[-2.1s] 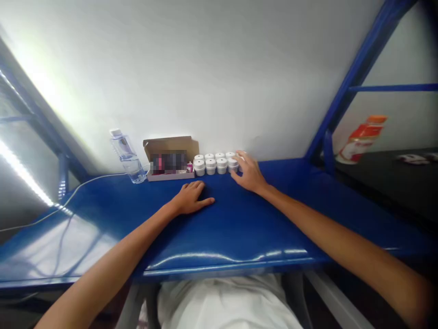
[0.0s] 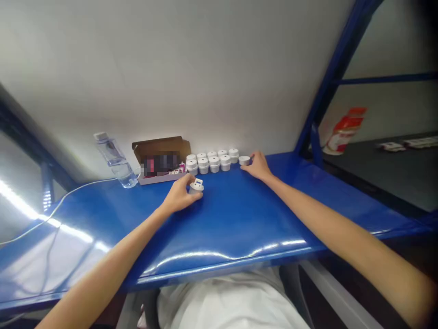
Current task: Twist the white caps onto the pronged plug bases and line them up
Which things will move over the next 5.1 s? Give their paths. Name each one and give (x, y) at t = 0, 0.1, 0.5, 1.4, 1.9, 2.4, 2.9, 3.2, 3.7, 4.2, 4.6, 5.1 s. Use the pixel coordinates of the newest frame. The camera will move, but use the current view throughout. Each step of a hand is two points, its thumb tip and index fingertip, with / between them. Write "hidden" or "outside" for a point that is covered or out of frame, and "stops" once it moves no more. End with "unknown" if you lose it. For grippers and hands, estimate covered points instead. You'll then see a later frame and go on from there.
white pronged plug base: (196, 186) (192, 187) (184, 185) (147, 189) (134, 186) stops
white pronged plug base: (234, 159) (234, 159) (234, 159) (232, 169) (232, 175) (224, 187) (213, 187) (207, 201) (187, 182) (185, 186) (176, 185) hidden
white round cap: (233, 152) (233, 152) (233, 152) (238, 164) (232, 170) (224, 177) (218, 182) (213, 196) (215, 171) (245, 162) (248, 161) hidden
left hand: (200, 194)/(196, 185) (195, 191)/(192, 184) (188, 189)/(185, 180) (152, 191)/(144, 183) (140, 188)/(129, 182) (142, 184)/(126, 178) (164, 171)/(156, 172) (216, 210)/(208, 196) (184, 174)/(187, 181) (189, 192)/(186, 183) (181, 189)/(174, 183) unknown
right hand: (243, 165)/(249, 157) (243, 165)/(248, 158) (243, 167)/(243, 161) (235, 168)/(236, 161) (226, 176)/(228, 170) (219, 176)/(225, 181) (211, 174)/(213, 181) (205, 180)/(208, 198) (216, 178)/(212, 170) (242, 166)/(249, 159) (245, 166)/(251, 158) (238, 166)/(240, 152)

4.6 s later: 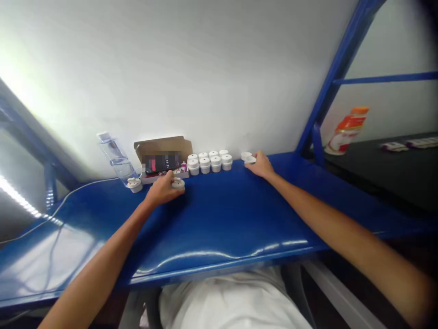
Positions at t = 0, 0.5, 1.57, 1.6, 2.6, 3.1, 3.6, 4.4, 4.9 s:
white pronged plug base: (178, 185) hidden (145, 185) stops
white pronged plug base: (227, 166) (227, 166) (208, 197) (208, 197) (197, 188) (198, 188) (195, 189) (172, 185) (156, 182)
white round cap: (227, 158) (227, 158) (216, 195) (216, 195) (236, 166) (237, 157) stops
white pronged plug base: hidden hidden (224, 160) (224, 160) (224, 160) (224, 160) (224, 160) (227, 190) (203, 190)
white round cap: (224, 153) (224, 153) (224, 153) (224, 153) (224, 153) (224, 153) (224, 153) (227, 179) (211, 191)
right hand: (246, 165)/(253, 158) (240, 166)/(242, 151) (204, 182)/(213, 203) (204, 182)/(212, 201) (229, 170)/(233, 167) (231, 174)/(233, 172) (228, 173)/(226, 162) (221, 179)/(228, 178) (206, 183)/(205, 188)

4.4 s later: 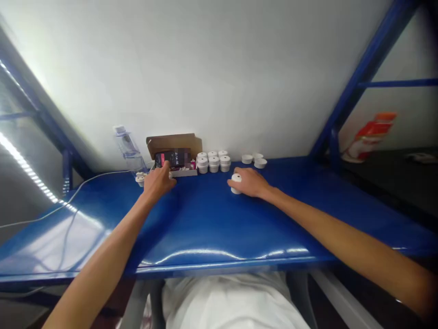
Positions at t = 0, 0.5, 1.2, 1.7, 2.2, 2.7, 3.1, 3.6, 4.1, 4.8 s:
white pronged plug base: (182, 180) (166, 177) stops
white pronged plug base: (235, 189) (212, 188) (199, 181) (185, 179) (182, 177) (178, 175) stops
white round cap: (236, 178) (220, 189) (247, 163) stops
white pronged plug base: (225, 167) (225, 167) (225, 167) (225, 167) (221, 187) (204, 178) (198, 182) (191, 179) (191, 178) (190, 175)
white round cap: (225, 160) (225, 160) (225, 160) (225, 160) (226, 181) (214, 177) (229, 168) (234, 164) (237, 159) (237, 159)
white pronged plug base: hidden hidden hidden hidden (223, 161) (223, 161) (223, 161) (223, 161) (223, 161) (223, 182)
white round cap: (222, 154) (222, 154) (222, 154) (222, 154) (222, 154) (222, 154) (222, 154) (222, 154) (222, 154) (224, 174)
left hand: (176, 178)/(171, 168) (216, 187)/(210, 188) (201, 186)/(201, 174) (189, 182)/(182, 174) (198, 180)/(192, 169) (203, 173)/(201, 180) (202, 188)/(197, 177) (195, 182)/(188, 172) (191, 182)/(194, 173) (207, 190)/(205, 175)
right hand: (230, 178)/(236, 178) (215, 181)/(213, 186) (246, 166)/(249, 165) (232, 170)/(229, 157) (218, 174)/(226, 181) (214, 179)/(212, 175) (230, 173)/(231, 168) (227, 178)/(230, 175) (227, 173)/(226, 162) (224, 183)/(219, 172)

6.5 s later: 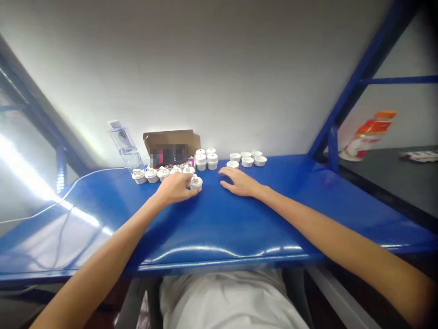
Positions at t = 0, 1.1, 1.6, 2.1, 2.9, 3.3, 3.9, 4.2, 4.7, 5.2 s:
white pronged plug base: (196, 184) (181, 190) (158, 188) (130, 187) stops
white pronged plug base: (212, 165) (214, 170) (216, 192) (211, 192) (197, 185) (200, 186) (192, 187) (162, 190) (148, 189) (145, 186)
white round cap: (212, 157) (214, 163) (220, 183) (217, 188) (222, 170) (223, 159) stops
white pronged plug base: hidden hidden (211, 160) (211, 160) (211, 160) (211, 160) (211, 160) (211, 160) (211, 160) (216, 182)
white round cap: (211, 151) (211, 151) (211, 151) (211, 151) (211, 151) (211, 151) (211, 151) (211, 151) (211, 151) (215, 172)
left hand: (199, 189)/(189, 189) (184, 192)/(182, 182) unknown
right hand: (223, 182)/(219, 174) (214, 169)/(213, 162) (214, 182)/(221, 181) (211, 174)/(215, 186) (222, 177)/(222, 168) (215, 185)/(217, 176) (217, 186)/(217, 180) (217, 186)/(216, 180) (215, 176)/(211, 164) (214, 174)/(212, 168)

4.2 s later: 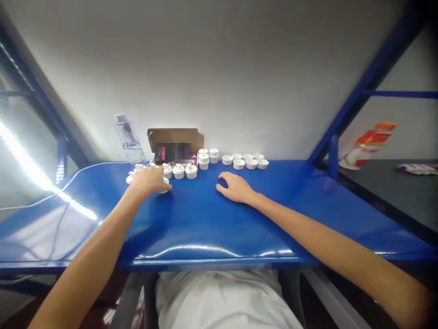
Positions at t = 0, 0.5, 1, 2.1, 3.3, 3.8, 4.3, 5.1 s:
white pronged plug base: (164, 186) (150, 184) (147, 180) stops
white pronged plug base: (214, 160) (214, 160) (217, 181) (193, 169) (205, 186) (186, 181) (163, 184) (160, 178)
white round cap: (214, 152) (214, 152) (218, 172) (222, 171) (229, 163) stops
white pronged plug base: (203, 165) (203, 165) (203, 165) (203, 165) (203, 165) (203, 165) (203, 165) (205, 183)
white round cap: (203, 158) (203, 158) (203, 158) (203, 158) (203, 158) (203, 158) (203, 158) (213, 183)
left hand: (168, 188)/(163, 179) (166, 172)/(155, 169) (206, 194)/(202, 186) (192, 163)/(192, 175) (208, 190)/(206, 182) (188, 185)/(181, 175) (170, 180)/(161, 174) (209, 183)/(204, 178)
right hand: (218, 185)/(217, 180) (216, 176)/(213, 164) (216, 174)/(214, 167) (222, 180)/(221, 171) (216, 185)/(220, 176) (217, 185)/(217, 179) (209, 175)/(203, 159) (208, 168)/(208, 181)

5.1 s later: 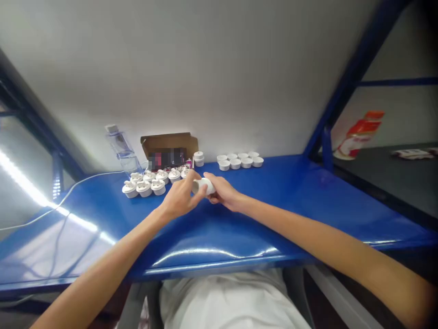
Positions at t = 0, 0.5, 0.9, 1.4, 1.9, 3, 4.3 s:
white pronged plug base: (201, 187) (185, 176) (185, 185) (182, 188) (182, 191) (177, 186) (168, 185)
white round cap: (209, 186) (203, 176) (202, 172) (202, 168) (207, 165) hidden (209, 160)
white pronged plug base: (199, 163) (199, 163) (199, 163) (199, 163) (199, 163) (199, 163) (192, 179)
white round cap: (198, 155) (198, 155) (198, 155) (198, 155) (198, 155) (198, 155) (200, 175)
left hand: (205, 187)/(200, 182) (184, 170)/(186, 175) (190, 188)/(188, 179) (186, 191)/(183, 184) (186, 193)/(184, 189) (178, 190)/(177, 183) (191, 170)/(193, 179)
right hand: (203, 172)/(204, 184) (205, 183)/(202, 175) (214, 180)/(217, 178) (206, 187)/(199, 175) (210, 166)/(204, 164) (201, 170)/(196, 158) (204, 181)/(201, 176)

